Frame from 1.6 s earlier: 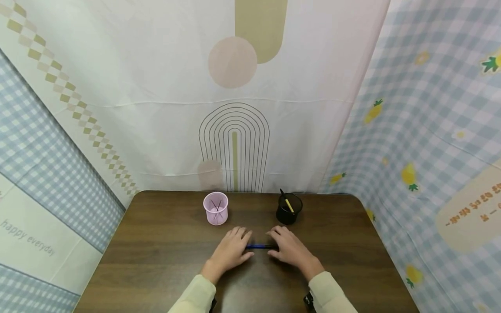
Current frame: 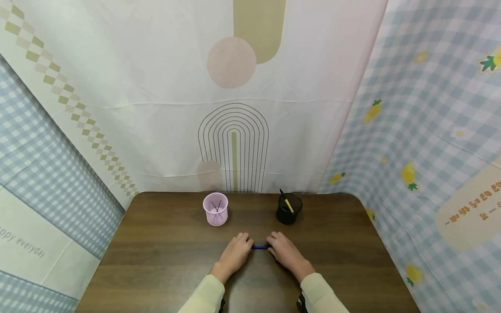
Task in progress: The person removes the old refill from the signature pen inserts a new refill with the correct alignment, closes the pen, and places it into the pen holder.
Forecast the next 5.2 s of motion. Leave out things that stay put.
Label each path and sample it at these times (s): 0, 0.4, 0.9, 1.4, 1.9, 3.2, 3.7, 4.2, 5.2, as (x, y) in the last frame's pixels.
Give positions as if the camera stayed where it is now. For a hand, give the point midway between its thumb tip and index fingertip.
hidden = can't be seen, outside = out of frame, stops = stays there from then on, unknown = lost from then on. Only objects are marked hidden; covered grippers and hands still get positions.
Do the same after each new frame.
blue pen barrel: (258, 247) (258, 245) (259, 239) (260, 234) (262, 230) (263, 220) stops
black pen tip with refill: (270, 246) (270, 245) (271, 239) (272, 234) (274, 230) (280, 221) (281, 221) (281, 221) (285, 221)
left hand: (253, 247) (254, 244) (254, 239) (254, 233) (255, 228) (257, 218) stops
right hand: (269, 247) (269, 245) (270, 240) (271, 235) (272, 232) (281, 220) stops

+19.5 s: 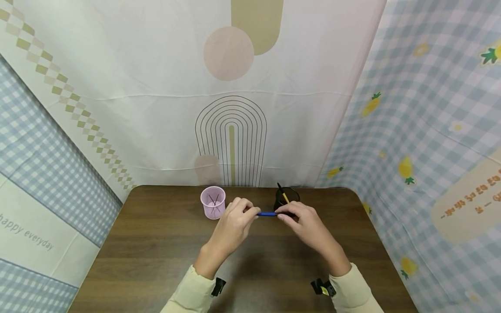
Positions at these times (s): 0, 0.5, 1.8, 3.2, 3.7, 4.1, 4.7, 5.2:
blue pen barrel: (265, 214) (264, 213) (264, 213) (260, 213) (259, 213) (257, 213) (253, 212) (250, 213)
left hand: (260, 213) (260, 213) (261, 213) (255, 213) (255, 213) (252, 212) (249, 212) (247, 214)

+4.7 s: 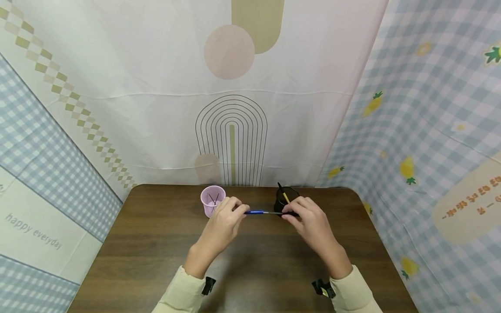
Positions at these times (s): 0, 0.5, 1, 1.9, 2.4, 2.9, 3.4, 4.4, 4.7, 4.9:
blue pen barrel: (253, 212) (250, 213) (250, 217) (250, 226) (250, 230) (252, 238) (253, 242) (255, 254) stops
left hand: (249, 212) (247, 214) (248, 216) (248, 224) (247, 229) (249, 237) (250, 241) (252, 252) stops

